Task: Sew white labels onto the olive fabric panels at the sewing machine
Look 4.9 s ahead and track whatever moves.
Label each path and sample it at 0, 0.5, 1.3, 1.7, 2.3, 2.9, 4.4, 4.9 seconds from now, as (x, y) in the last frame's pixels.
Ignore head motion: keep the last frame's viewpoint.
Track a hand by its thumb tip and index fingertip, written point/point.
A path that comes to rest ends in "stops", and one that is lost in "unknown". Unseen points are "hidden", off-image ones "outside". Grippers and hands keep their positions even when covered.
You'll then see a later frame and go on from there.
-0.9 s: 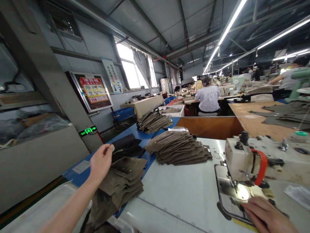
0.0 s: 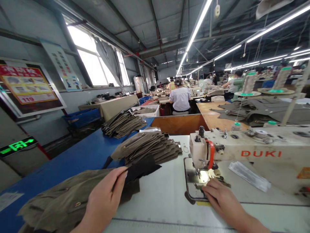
olive fabric panel: (133, 175) (159, 200) (162, 187) (163, 186) (164, 188) stops
olive fabric panel: (70, 197) (111, 183) stops
white label: hidden hidden hidden (245, 170) (229, 187) (194, 183) (187, 181) (187, 181)
left hand: (126, 176)/(128, 172) (195, 210)/(199, 213) (190, 191)/(192, 179) (192, 194)/(194, 180) (196, 194)/(204, 185) (186, 181)/(191, 185) (193, 189)/(197, 192) (193, 189)/(197, 193)
right hand: (205, 192)/(201, 195) (209, 207)/(202, 205) (244, 179)/(238, 179) (253, 177)/(253, 182) (233, 188)/(232, 192) (205, 216)/(196, 202) stops

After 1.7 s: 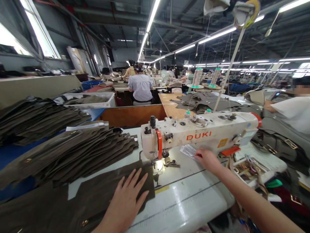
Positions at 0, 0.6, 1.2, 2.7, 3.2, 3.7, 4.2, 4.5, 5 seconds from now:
olive fabric panel: (107, 197) (104, 204) (101, 206) (104, 204) (104, 204) (104, 204) (112, 193) (111, 195) (108, 203)
white label: (191, 151) (178, 171) (147, 179) (140, 180) (140, 179) (142, 181) (142, 174) (142, 175) (142, 182)
left hand: (145, 191)/(148, 175) (147, 192)/(156, 178) (139, 180)/(145, 181) (146, 185)/(150, 187) (146, 186)/(151, 187) (149, 195)/(153, 183) (153, 185)/(157, 173) (152, 188)/(156, 175) (152, 198)/(157, 182)
right hand: (195, 156)/(195, 159) (181, 171)/(180, 175) (156, 208)/(148, 198) (155, 211)/(148, 199) (155, 211)/(148, 200) (155, 184)/(153, 184) (158, 175)/(156, 177) stops

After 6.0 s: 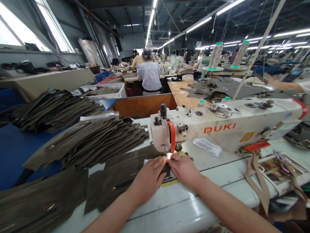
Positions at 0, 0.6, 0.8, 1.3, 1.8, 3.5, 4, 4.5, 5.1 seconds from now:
olive fabric panel: (126, 176) (128, 174) (128, 174) (110, 204) outside (57, 140) stops
olive fabric panel: (39, 203) (39, 203) (39, 203) (39, 203) (39, 203) hidden (108, 195) (119, 181) (119, 182)
white label: (153, 161) (153, 156) (153, 155) (95, 117) stops
left hand: (163, 173)/(168, 161) (164, 166)/(166, 157) (162, 167)/(165, 158) (141, 221)/(140, 183) outside unknown
right hand: (169, 164)/(169, 166) (170, 165)/(169, 167) (170, 165)/(170, 168) (171, 170)/(168, 173) (171, 172)/(166, 176) unknown

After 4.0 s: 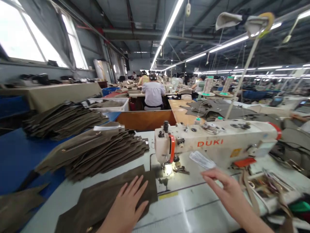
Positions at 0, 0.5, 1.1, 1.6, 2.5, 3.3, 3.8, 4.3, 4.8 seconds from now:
olive fabric panel: (109, 204) (120, 190) (119, 191) (116, 196) stops
white label: hidden (200, 157) (201, 158) (200, 159) (161, 183) (158, 178) (149, 177) stops
left hand: (145, 200)/(149, 182) (149, 199)/(152, 181) (150, 194)/(152, 177) (150, 195)/(153, 177) (156, 190)/(164, 184) (154, 182)/(156, 186) (153, 183)/(159, 185) stops
right hand: (207, 178)/(203, 178) (204, 161)/(204, 164) (207, 159)/(206, 162) (209, 160)/(204, 161) (164, 183)/(163, 188) (163, 211)/(157, 198) stops

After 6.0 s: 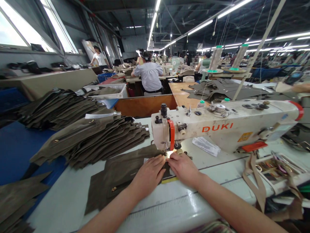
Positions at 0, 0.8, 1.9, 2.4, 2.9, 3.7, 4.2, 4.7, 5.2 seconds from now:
olive fabric panel: (126, 177) (128, 172) hidden hidden (69, 136) stops
olive fabric panel: (17, 197) (17, 197) (17, 197) (17, 197) outside (98, 195) (111, 190) (115, 182) (116, 181)
white label: (152, 159) (152, 156) hidden (100, 115) stops
right hand: (169, 164)/(168, 164) (169, 163)/(168, 165) (170, 173)/(166, 175) (170, 174)/(167, 175) (169, 180)/(168, 175) (171, 173)/(169, 177) (209, 151)/(204, 150) (210, 145)/(209, 150) (211, 145)/(210, 149)

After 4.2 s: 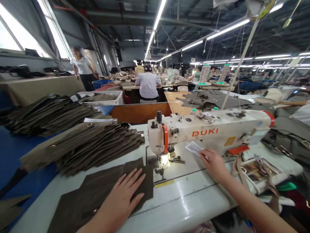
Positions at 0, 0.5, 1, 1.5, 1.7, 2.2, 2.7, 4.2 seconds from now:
olive fabric panel: (104, 197) (109, 189) (110, 188) (110, 191) (110, 192) (105, 193) (109, 192) (112, 191)
white label: (195, 149) (195, 149) (195, 149) (183, 168) (176, 179) (147, 168) (153, 171) (144, 173)
left hand: (142, 192)/(146, 175) (148, 181)/(148, 166) (147, 181)/(147, 166) (147, 183)/(151, 169) (159, 189)/(166, 178) (139, 171)/(145, 172) (150, 175)/(152, 178) (151, 181)/(159, 174)

